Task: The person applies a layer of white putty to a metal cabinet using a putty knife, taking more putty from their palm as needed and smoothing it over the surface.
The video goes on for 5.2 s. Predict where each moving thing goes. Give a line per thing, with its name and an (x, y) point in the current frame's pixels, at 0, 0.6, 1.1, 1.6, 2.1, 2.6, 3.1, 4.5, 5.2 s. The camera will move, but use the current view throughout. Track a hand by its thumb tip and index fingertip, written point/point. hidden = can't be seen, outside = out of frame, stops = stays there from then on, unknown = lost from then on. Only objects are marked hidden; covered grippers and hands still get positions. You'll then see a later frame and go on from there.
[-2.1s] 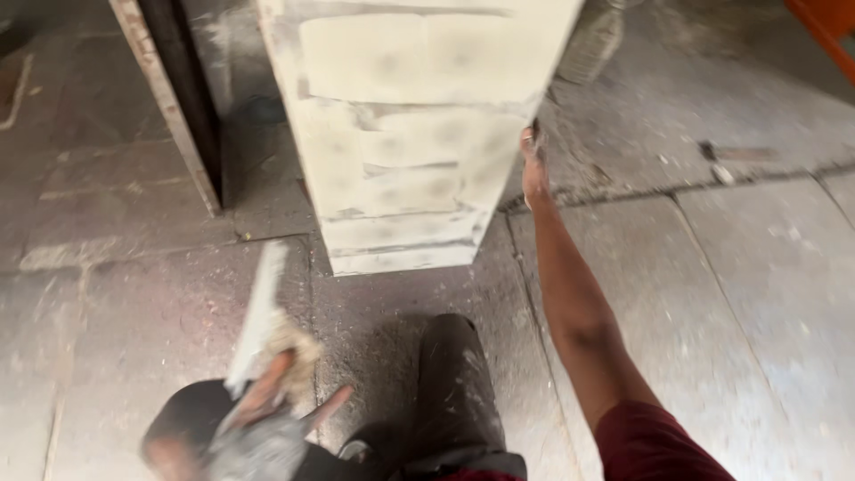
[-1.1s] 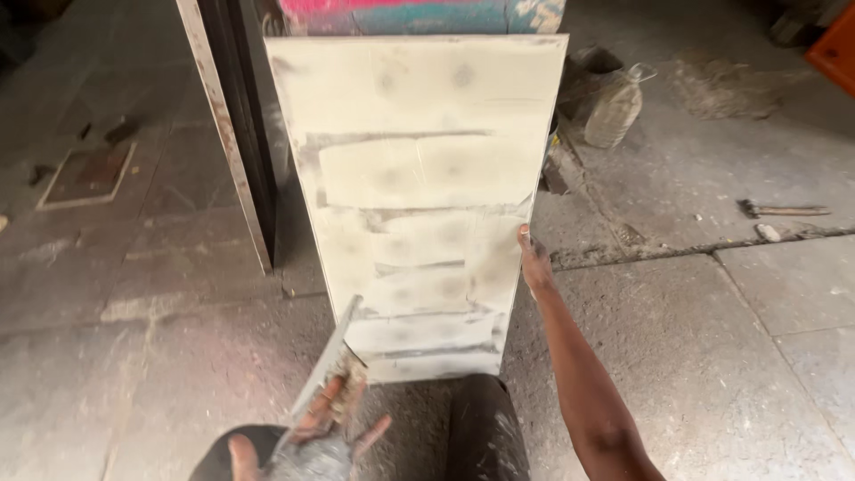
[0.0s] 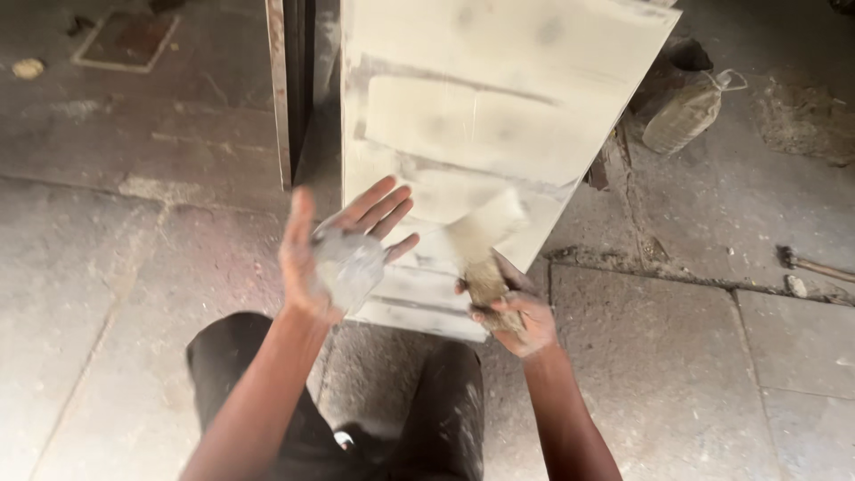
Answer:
wide putty knife: (478, 251) (510, 144) (459, 196) (318, 279) (384, 10) (633, 80) (491, 283) (591, 146) (440, 343)
lump of grey-white putty: (347, 267) (241, 282) (167, 302) (323, 265) (217, 304) hidden hidden hidden (402, 332)
left hand: (297, 190)/(390, 183) (160, 231)/(269, 197) (88, 249)/(208, 218) (328, 179)/(353, 176) (170, 235)/(260, 242) (190, 264)/(276, 266) (378, 257)/(397, 232) (179, 254)/(225, 247) (380, 314)/(399, 222)
right hand: (497, 302)/(479, 250) (492, 189)/(487, 168) (453, 237)/(462, 186) (335, 302)/(337, 258) (430, 48)/(383, 41) (636, 132)/(605, 98) (482, 334)/(497, 285) (596, 174)/(568, 154) (407, 399)/(422, 340)

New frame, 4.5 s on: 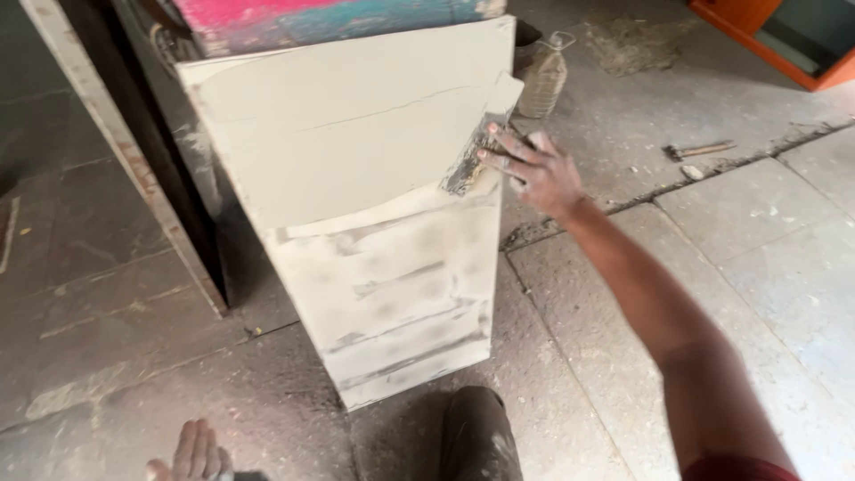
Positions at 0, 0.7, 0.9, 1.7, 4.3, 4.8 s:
wide putty knife: (489, 138) (470, 371) (396, 373) (349, 440) (347, 78) (250, 88)
lump of grey-white putty: hidden (438, 383) (372, 415) (302, 356) hidden hidden
left hand: (147, 451)/(193, 412) (412, 380)/(377, 287) (308, 413)/(310, 302) (233, 307)/(291, 302) unknown
right hand: (505, 157)/(475, 153) (472, 442)/(452, 380) (410, 439)/(394, 392) (391, 466)/(349, 425) (359, 162)/(347, 88) (268, 165)/(238, 89)

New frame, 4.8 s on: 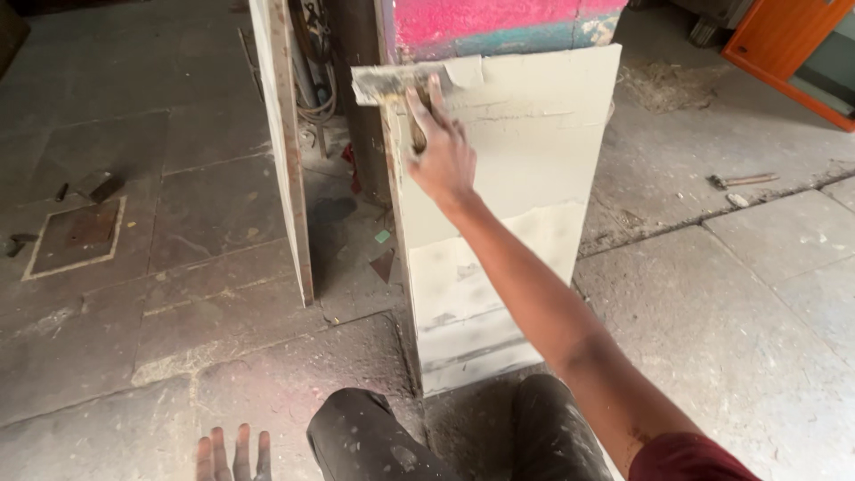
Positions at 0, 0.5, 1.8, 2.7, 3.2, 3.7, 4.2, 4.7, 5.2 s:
wide putty knife: (417, 91) (435, 252) (342, 125) (685, 105) (540, 308) (472, 315) (427, 213) (575, 235) (541, 326)
lump of grey-white putty: hidden hidden (343, 405) (515, 277) (439, 303) (365, 329) (323, 427) hidden hidden
left hand: (198, 475)/(206, 444) (278, 398)/(281, 378) (260, 424)/(272, 365) (460, 245)/(497, 214) (488, 254)/(499, 244) (329, 294)/(336, 276) (287, 392)/(297, 361) (353, 346)/(350, 338) (521, 301)/(479, 247)
right hand: (414, 153)/(410, 91) (432, 286)/(428, 253) (385, 153)/(358, 125) (690, 153)/(683, 120) (569, 346)/(542, 309) (512, 342)/(479, 315) (472, 223)/(434, 218) (579, 257)/(574, 235) (555, 372)/(522, 345)

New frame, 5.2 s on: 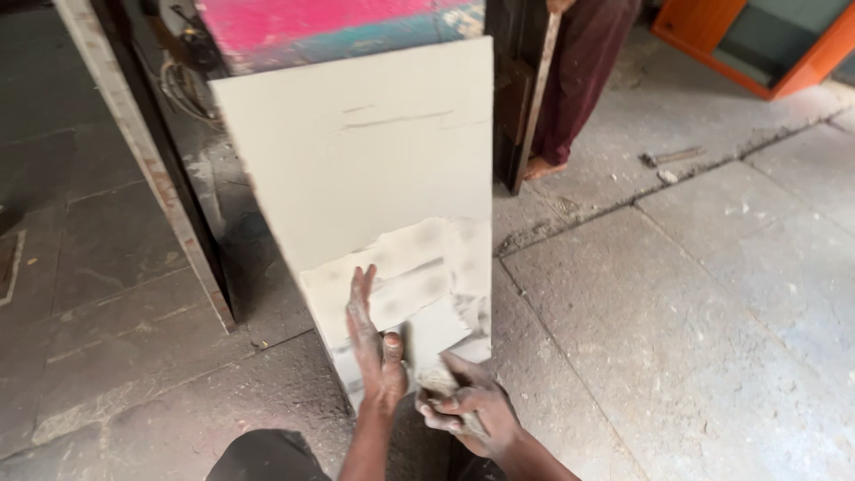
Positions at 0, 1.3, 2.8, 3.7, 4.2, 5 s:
wide putty knife: (433, 350) (516, 108) (334, 263) (502, 263) (429, 374) (287, 191)
lump of grey-white putty: hidden (309, 381) outside hidden hidden (262, 413)
left hand: (383, 338)/(351, 274) (226, 368)/(265, 301) outside/(132, 453) (302, 377)/(303, 360) (373, 361)/(355, 294) (175, 416)/(215, 342)
right hand: (441, 403)/(417, 371) (556, 136)/(504, 123) (375, 271)/(339, 272) (514, 288)/(502, 269) (443, 435)/(418, 395) (339, 210)/(299, 204)

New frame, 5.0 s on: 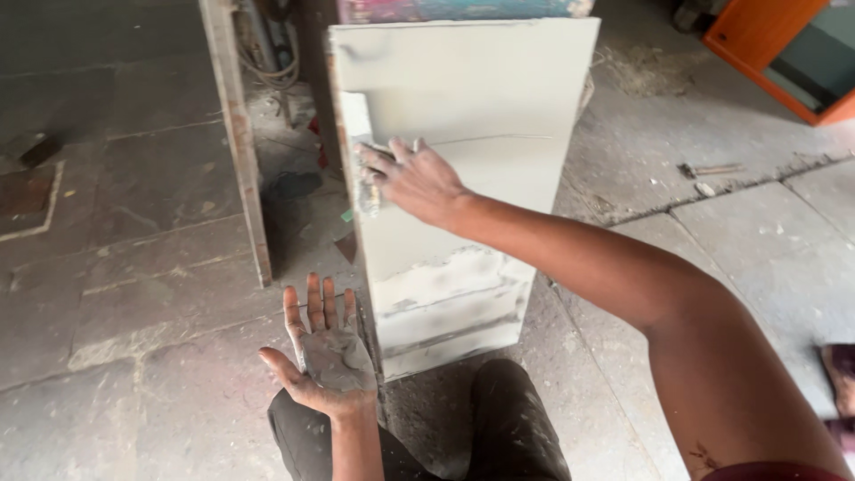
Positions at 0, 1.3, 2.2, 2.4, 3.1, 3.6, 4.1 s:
wide putty knife: (363, 154) (465, 351) (362, 86) (378, 87) (359, 252) (443, 5) (579, 228)
lump of grey-white putty: (337, 362) hidden (295, 379) (295, 392) (272, 432) (299, 418) (446, 294)
left hand: (263, 354)/(292, 291) (389, 307)/(364, 254) (192, 392)/(251, 307) (193, 397)/(252, 312) (162, 450)/(230, 348) (192, 433)/(259, 335) (370, 267)/(431, 216)
right hand: (412, 179)/(372, 168) (497, 400)/(459, 364) (435, 113)/(366, 107) (446, 115)/(381, 106) (365, 268)/(370, 258) (487, 46)/(465, 4) (597, 265)/(570, 253)

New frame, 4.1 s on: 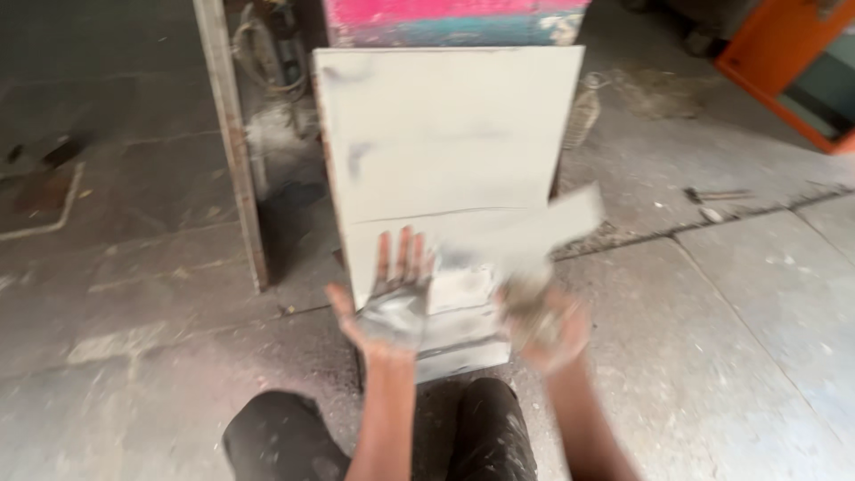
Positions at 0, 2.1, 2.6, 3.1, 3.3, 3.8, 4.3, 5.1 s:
wide putty knife: (524, 251) (315, 295) (274, 378) (367, 343) (332, 236) (460, 195) (500, 306) (362, 378)
lump of grey-white putty: (394, 314) hidden hidden (269, 407) (306, 399) (304, 404) (385, 409) (329, 380)
left hand: (318, 287)/(383, 238) outside (207, 400)/(195, 326) (181, 416)/(244, 345) (232, 389)/(286, 341) (237, 385)/(283, 348) (370, 349)/(371, 329) (305, 386)/(281, 325)
right hand: (540, 288)/(515, 275) (268, 315)/(322, 291) (298, 449)/(273, 385) (397, 375)/(363, 342) (380, 255)/(337, 246) (490, 219)/(456, 204) (522, 343)/(512, 299) (387, 439)/(363, 382)

